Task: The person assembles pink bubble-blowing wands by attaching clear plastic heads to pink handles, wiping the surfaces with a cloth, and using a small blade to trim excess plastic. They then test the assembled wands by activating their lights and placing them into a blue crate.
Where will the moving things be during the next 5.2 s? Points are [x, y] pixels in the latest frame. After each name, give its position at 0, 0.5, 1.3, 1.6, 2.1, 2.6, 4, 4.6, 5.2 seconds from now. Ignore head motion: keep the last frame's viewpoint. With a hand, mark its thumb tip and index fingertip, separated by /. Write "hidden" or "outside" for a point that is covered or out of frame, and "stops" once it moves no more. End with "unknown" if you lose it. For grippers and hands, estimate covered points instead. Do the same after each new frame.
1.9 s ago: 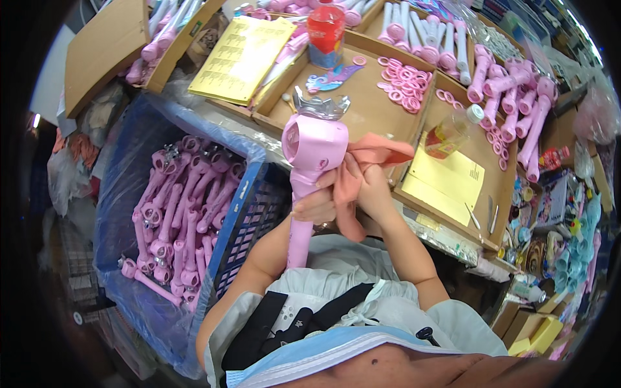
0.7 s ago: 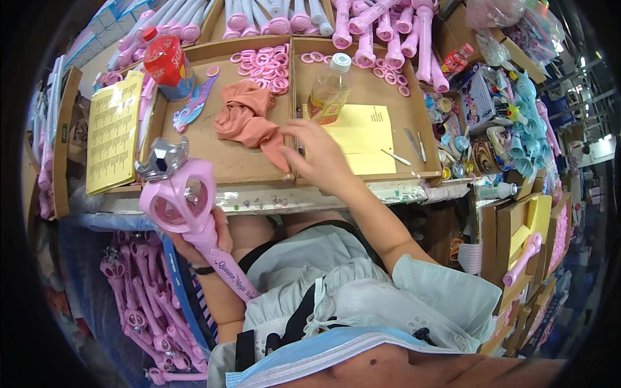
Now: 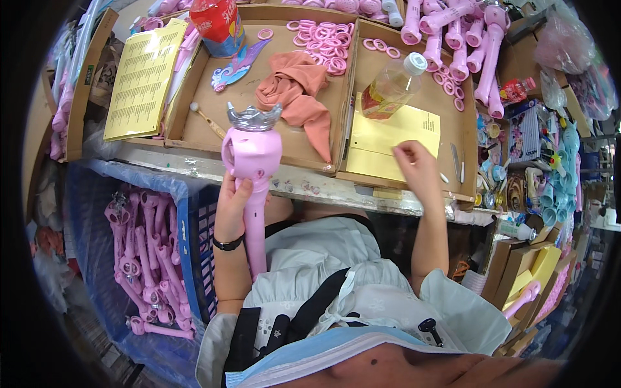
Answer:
pink bubble wand with silver crown: [254, 188] [247, 210] [245, 211] [266, 203] [274, 203] [273, 184] [270, 181] [270, 180] [263, 207]
small blade with yellow taped handle: [383, 193] [383, 193] [377, 194] [376, 195] [382, 192] [309, 164] [314, 148] [300, 161] [358, 149]
left hand: [246, 179]/[250, 165] [221, 208]/[249, 179] [219, 203]/[247, 187] [253, 185]/[269, 173] [269, 186]/[272, 169] [283, 173]/[264, 149] [273, 165]/[267, 149] [275, 165]/[267, 148] [230, 192]/[275, 171]
right hand: [397, 151]/[399, 151] [365, 144]/[369, 139] [375, 208]/[377, 196] [373, 213]/[376, 202] [380, 202]/[384, 190] [306, 166]/[312, 157] [310, 160]/[308, 150] [311, 158]/[309, 150] [366, 143]/[361, 136]

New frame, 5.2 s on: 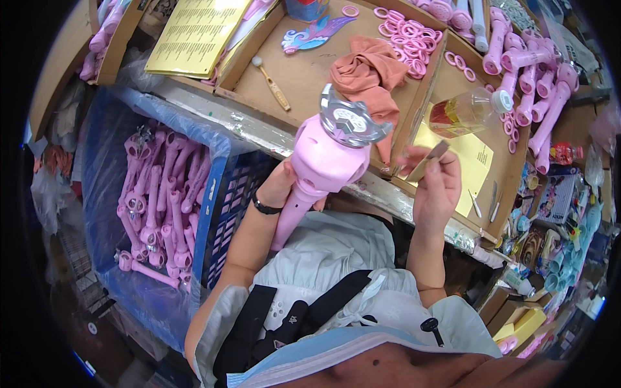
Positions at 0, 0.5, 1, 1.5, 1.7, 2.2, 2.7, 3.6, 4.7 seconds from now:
pink bubble wand with silver crown: [310, 189] [315, 192] [331, 176] [321, 197] [315, 191] [311, 187] [325, 180] [317, 201] [331, 204]
small blade with yellow taped handle: [425, 163] [415, 167] [395, 145] [407, 140] [418, 142] [408, 161] [461, 183] [442, 185] hidden
left hand: [282, 165]/[330, 155] [300, 170]/[333, 152] [344, 200]/[320, 143] [305, 181]/[330, 139] [310, 177]/[315, 132] [319, 179]/[308, 136] [335, 208]/[297, 136] [332, 218]/[303, 168] [341, 219]/[329, 172]
right hand: [436, 161]/[432, 152] [419, 169]/[416, 160] [409, 140]/[391, 134] [426, 125]/[416, 119] [432, 133]/[424, 125] [416, 159]/[413, 152] [463, 185]/[465, 182] [448, 187]/[449, 184] [402, 231]/[410, 209]

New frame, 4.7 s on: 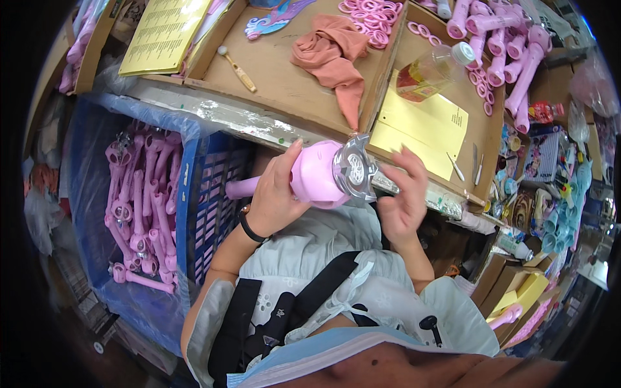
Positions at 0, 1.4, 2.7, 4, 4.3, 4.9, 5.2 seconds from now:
pink bubble wand with silver crown: [303, 177] [248, 111] [263, 105] [309, 124] stops
small blade with yellow taped handle: hidden hidden hidden [366, 153] [328, 145] [328, 158] [336, 160]
left hand: [316, 192]/[296, 142] [190, 96]/[258, 60] [223, 96]/[275, 81] [324, 179]/[316, 153] stops
right hand: [378, 194]/[383, 170] [312, 224]/[293, 184] [304, 242]/[300, 188] [368, 164]/[367, 158] [333, 154]/[329, 149] stops

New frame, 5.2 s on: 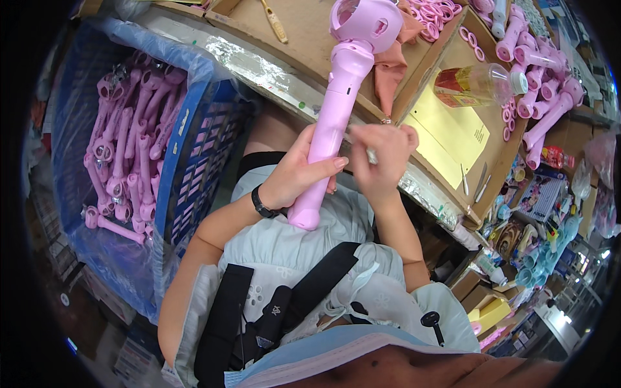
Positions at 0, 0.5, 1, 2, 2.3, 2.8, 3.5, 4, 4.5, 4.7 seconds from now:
small blade with yellow taped handle: [363, 144] [408, 156] [400, 166] [369, 177] [369, 177] [371, 175] [368, 178] [366, 176] [369, 176] [377, 175]
left hand: [340, 161]/[336, 131] [342, 110]/[342, 97] [337, 155]/[340, 119] [338, 151]/[338, 112] [339, 151]/[337, 111] [339, 151]/[339, 112] [340, 151]/[338, 114] [336, 153]/[342, 120] [339, 151]/[339, 112] [340, 149]/[339, 116]
right hand: [360, 135]/[361, 131] [414, 155]/[425, 145] [406, 167]/[389, 129] [344, 163]/[356, 151] [345, 162]/[357, 150] [348, 161]/[360, 152] [342, 166]/[354, 155] [342, 163]/[355, 154] [347, 164]/[360, 154] [357, 163]/[372, 151]

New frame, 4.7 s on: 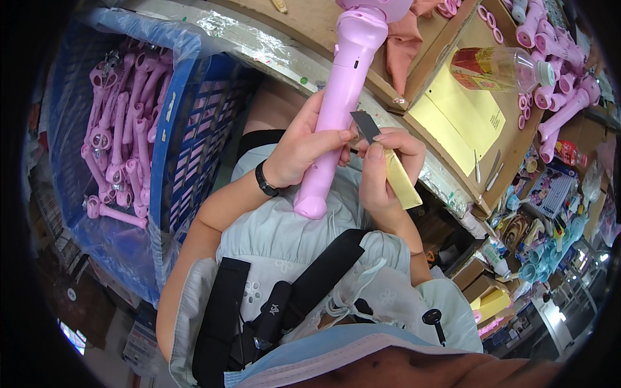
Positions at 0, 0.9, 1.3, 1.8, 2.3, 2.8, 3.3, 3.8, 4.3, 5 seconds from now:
small blade with yellow taped handle: [388, 162] [409, 165] [404, 143] [396, 184] [369, 173] [368, 173] [364, 172] stops
left hand: [346, 130]/[346, 93] [315, 82]/[352, 109] [314, 85]/[353, 111] [329, 97]/[357, 112] [334, 103]/[356, 114] [333, 103]/[357, 113] [333, 102]/[357, 113] [333, 104]/[359, 110] [332, 102]/[357, 112] [331, 105]/[357, 107]
right hand: [366, 148]/[383, 135] [395, 155]/[387, 133] [392, 144]/[401, 120] [367, 177]/[381, 141] [351, 157]/[352, 148] [360, 156]/[357, 150] [348, 159]/[349, 148] [347, 164]/[348, 142] [351, 160]/[352, 140] [349, 156]/[352, 137]

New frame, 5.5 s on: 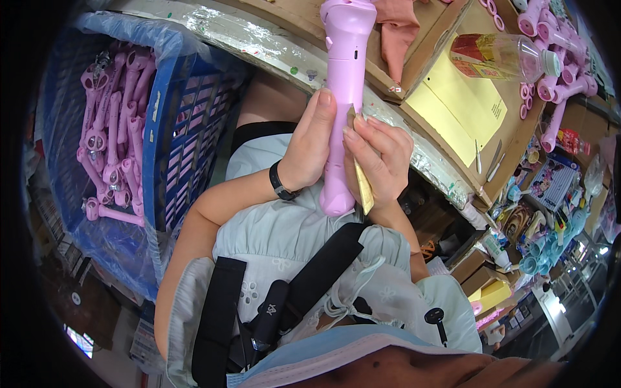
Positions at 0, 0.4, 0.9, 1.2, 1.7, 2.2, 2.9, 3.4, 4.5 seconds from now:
small blade with yellow taped handle: [359, 163] [359, 162] [359, 162] [360, 159] [365, 154] [385, 145] [401, 128] [393, 133] [414, 153]
left hand: [317, 94]/[351, 101] [314, 90]/[356, 97] [312, 89]/[357, 100] [312, 88]/[358, 93] [312, 87]/[360, 92] [310, 86]/[356, 101] [313, 84]/[356, 108] [311, 83]/[361, 95] [353, 140]/[363, 85]
right hand: [342, 152]/[346, 132] [344, 152]/[344, 133] [341, 153]/[342, 137] [341, 149]/[342, 134] [352, 146]/[343, 136] [357, 133]/[358, 122] [378, 125]/[384, 119] [371, 128]/[375, 117] [417, 146]/[408, 137]

